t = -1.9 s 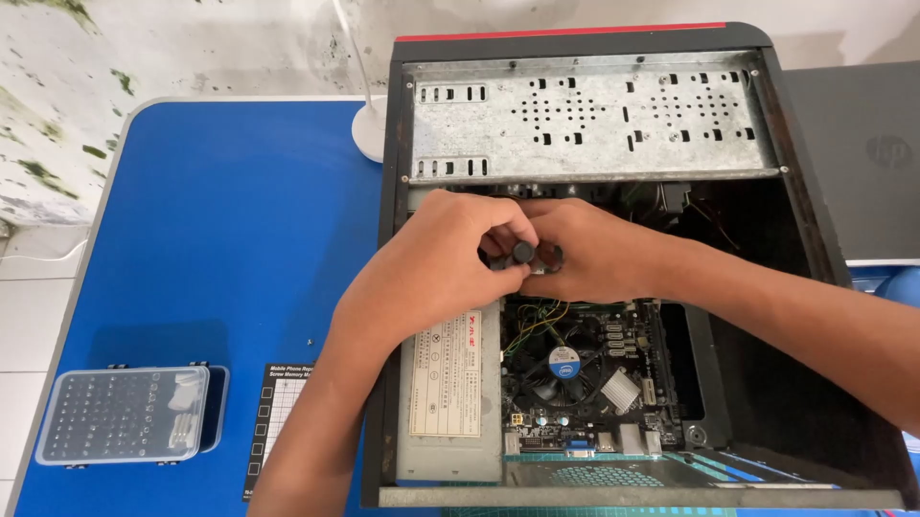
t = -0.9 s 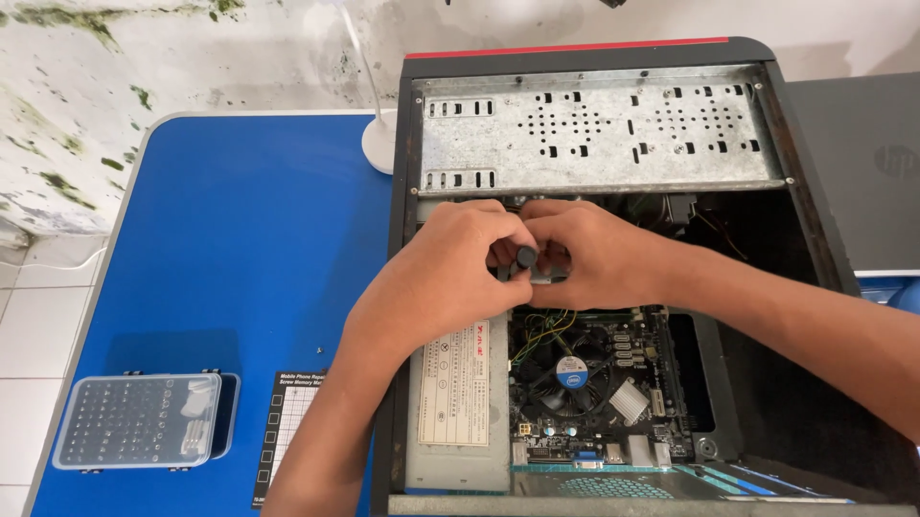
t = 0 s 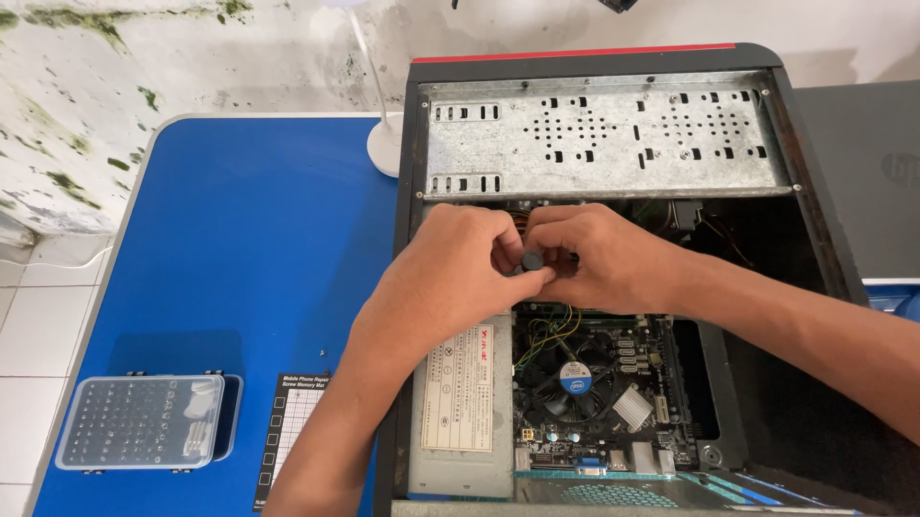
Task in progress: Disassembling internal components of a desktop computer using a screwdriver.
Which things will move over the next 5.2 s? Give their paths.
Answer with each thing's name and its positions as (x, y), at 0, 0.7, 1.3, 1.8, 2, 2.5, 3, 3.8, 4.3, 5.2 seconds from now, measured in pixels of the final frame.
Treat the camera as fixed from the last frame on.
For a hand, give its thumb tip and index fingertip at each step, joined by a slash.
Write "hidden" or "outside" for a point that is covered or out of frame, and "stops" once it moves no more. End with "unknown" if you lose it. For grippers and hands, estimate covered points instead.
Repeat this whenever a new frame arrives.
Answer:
black and white precision screwdriver: (529, 264) (530, 266) (530, 268) (525, 260) (525, 265) (526, 262) (528, 266) (526, 270) (528, 267) (567, 273)
left hand: (545, 273)/(514, 285) (526, 280)/(530, 291) (537, 278)/(538, 279) (531, 265)/(496, 282) (538, 273)/(503, 290) (527, 273)/(517, 284) (533, 277)/(525, 295) (537, 278)/(516, 293) (536, 275)/(506, 285) (593, 310)/(542, 288)
right hand: (533, 284)/(537, 274) (534, 290)/(546, 277) (533, 303)/(532, 282) (530, 283)/(552, 272) (531, 291)/(533, 290) (536, 300)/(543, 283) (525, 288)/(561, 273) (527, 294)/(552, 282) (530, 294)/(553, 280) (563, 303)/(561, 283)

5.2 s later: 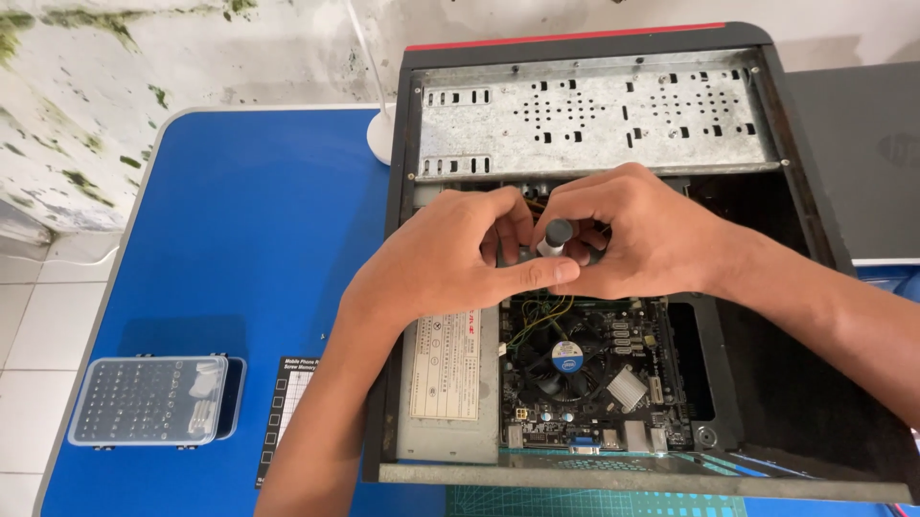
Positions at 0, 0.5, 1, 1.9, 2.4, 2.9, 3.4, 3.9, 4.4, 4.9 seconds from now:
black and white precision screwdriver: (552, 246) (572, 244) (566, 297) (532, 350) stops
left hand: (571, 274)/(526, 260) (572, 288)/(545, 268) (560, 236)/(534, 279) (568, 238)/(534, 278) (570, 263)/(545, 271) (562, 267)/(540, 271) (562, 270)/(540, 273) (562, 271)/(539, 273) (560, 273)/(537, 272) (561, 264)/(534, 267)
right hand: (549, 275)/(546, 256) (544, 279)/(559, 257) (547, 325)/(552, 315) (532, 381)/(536, 367) (529, 383)/(529, 368) (529, 384)/(531, 367) (528, 383)/(518, 363) (528, 384)/(525, 365) (532, 383)/(520, 366) (535, 376)/(521, 362)

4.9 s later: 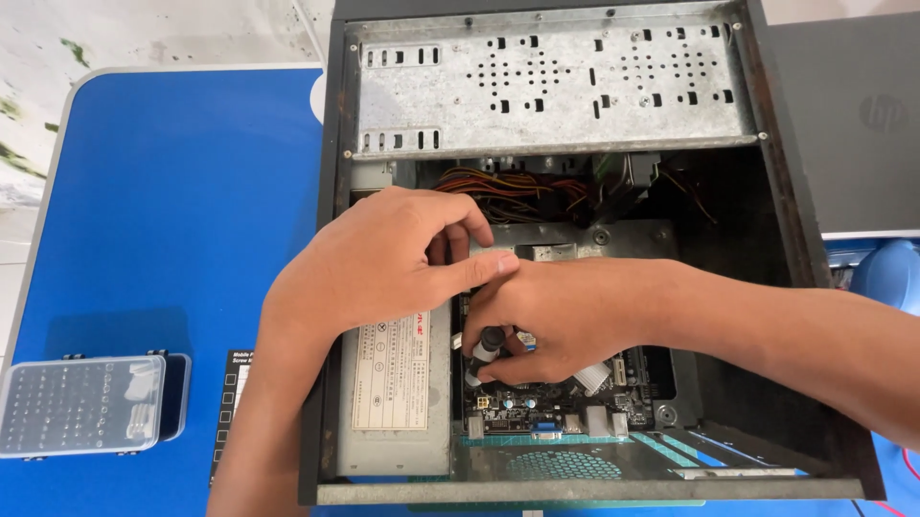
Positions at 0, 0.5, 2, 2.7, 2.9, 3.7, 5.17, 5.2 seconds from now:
black and white precision screwdriver: (484, 352) (485, 350) (488, 353) (470, 366) (467, 385) (466, 402) (473, 405) (473, 407)
left hand: (512, 260)/(486, 259) (510, 261)/(482, 264) (510, 266)/(485, 264) (504, 429)/(474, 369) (490, 412)/(464, 385) (486, 424)/(472, 412) (477, 418)/(476, 405) (476, 416)/(476, 407)
right hand: (488, 378)/(475, 360) (488, 376)/(475, 356) (487, 383)/(479, 362) (474, 389)/(459, 349) (475, 401)/(462, 372) (477, 424)/(485, 406) (494, 421)/(486, 407) (492, 424)/(482, 412)

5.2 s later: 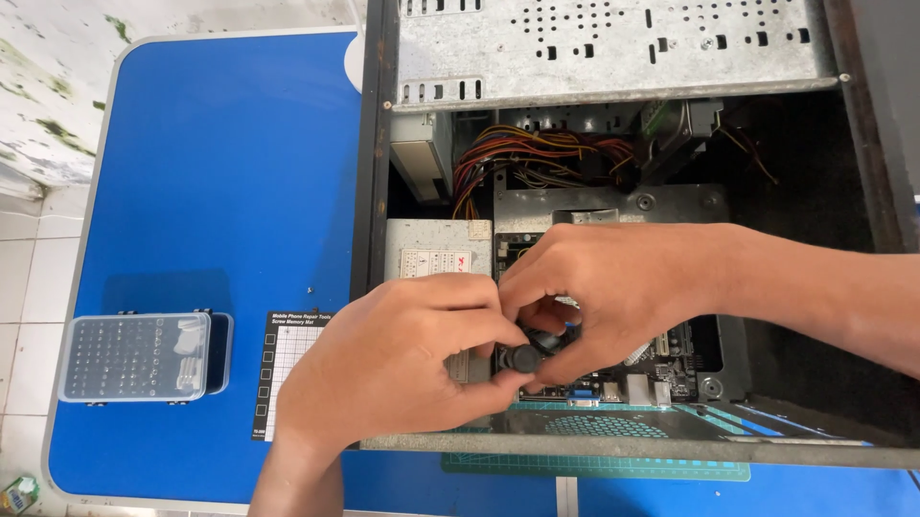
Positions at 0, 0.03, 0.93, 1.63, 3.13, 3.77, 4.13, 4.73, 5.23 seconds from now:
left hand: (520, 370)/(518, 358) (519, 368)/(518, 360) (540, 414)/(515, 362) (536, 394)/(506, 363) (509, 372)/(515, 353) (519, 381)/(521, 368) (523, 387)/(493, 367) (509, 378)/(478, 378) (512, 381)/(506, 370)
right hand: (536, 375)/(528, 361) (534, 377)/(525, 365) (541, 381)/(546, 360) (539, 372)/(543, 367) (525, 388)/(542, 365) (526, 384)/(539, 378) (541, 367)/(529, 369) (527, 381)/(542, 369) (542, 370)/(560, 347)

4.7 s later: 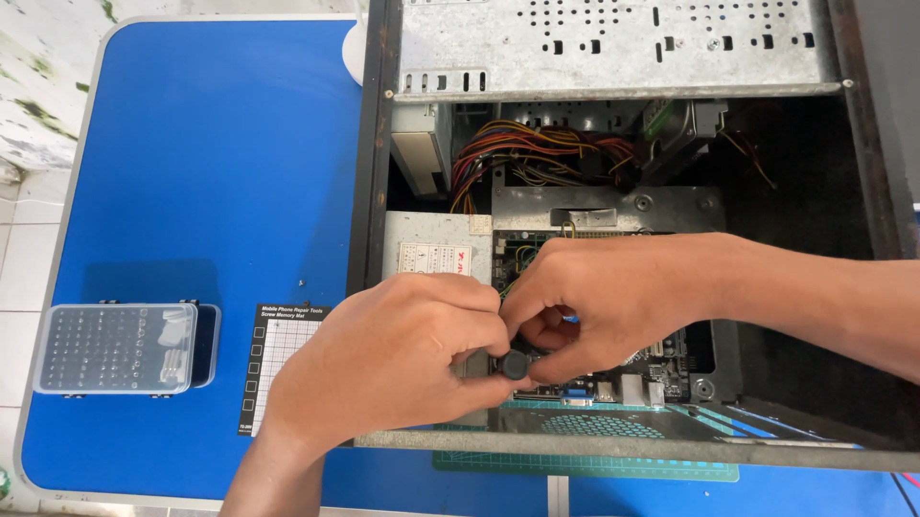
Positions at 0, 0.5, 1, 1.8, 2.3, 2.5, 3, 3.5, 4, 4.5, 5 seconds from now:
black and white precision screwdriver: (509, 365) (516, 366) (520, 372) (521, 363) (522, 373) (515, 374) (522, 383) (524, 380) (538, 330) (699, 152) (419, 223)
left hand: (508, 378)/(476, 376) (511, 381)/(505, 370) (507, 379)/(513, 364) (521, 375)/(525, 365) (528, 392)/(521, 367) (521, 382)/(519, 377) (516, 389)/(519, 397) (524, 397)/(532, 382) (532, 366)/(541, 309) (401, 325)/(402, 291) (262, 336)/(273, 308)
right hand: (527, 381)/(542, 369) (541, 369)/(560, 347) (540, 378)/(542, 369) (514, 400)/(519, 377) (532, 381)/(565, 354) (518, 388)/(556, 355) (521, 409)/(541, 386) (528, 401)/(535, 357) (525, 366)/(506, 350) (624, 179)/(640, 196) (389, 238)/(383, 237)

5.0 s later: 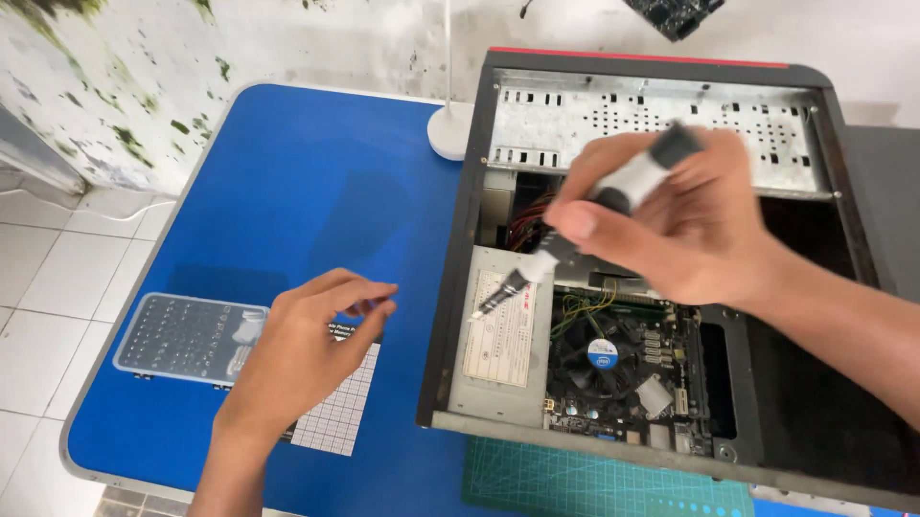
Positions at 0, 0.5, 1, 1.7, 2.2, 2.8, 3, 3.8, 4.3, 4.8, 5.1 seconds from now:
black and white precision screwdriver: (592, 218) (458, 244) (475, 241) (670, 77) (735, 46) (721, 50) (711, 58) (697, 61) (670, 34) (622, 32) (612, 44)
small silver screw: (375, 293) (375, 293) (412, 248) (513, 126) (588, 140) (585, 145) (583, 146) (582, 149) (561, 126) (544, 129) (541, 134)
left hand: (388, 312)/(399, 291) (363, 319)/(368, 301) (370, 289)/(369, 300) (500, 137)/(506, 118) (586, 146)/(595, 125) (582, 150)/(589, 132) (579, 153)/(589, 133) (580, 151)/(591, 139) (556, 124)/(569, 104) (527, 153)/(536, 108) (527, 179)/(535, 113)
right hand: (568, 226)/(559, 226) (445, 242)/(441, 250) (470, 236)/(563, 275) (675, 34)/(661, 75) outside/(712, 49) (715, 8)/(697, 63) (716, 8)/(701, 67) (694, 24)/(687, 68) outside/(668, 30) outside/(612, 41) (603, 10)/(598, 45)

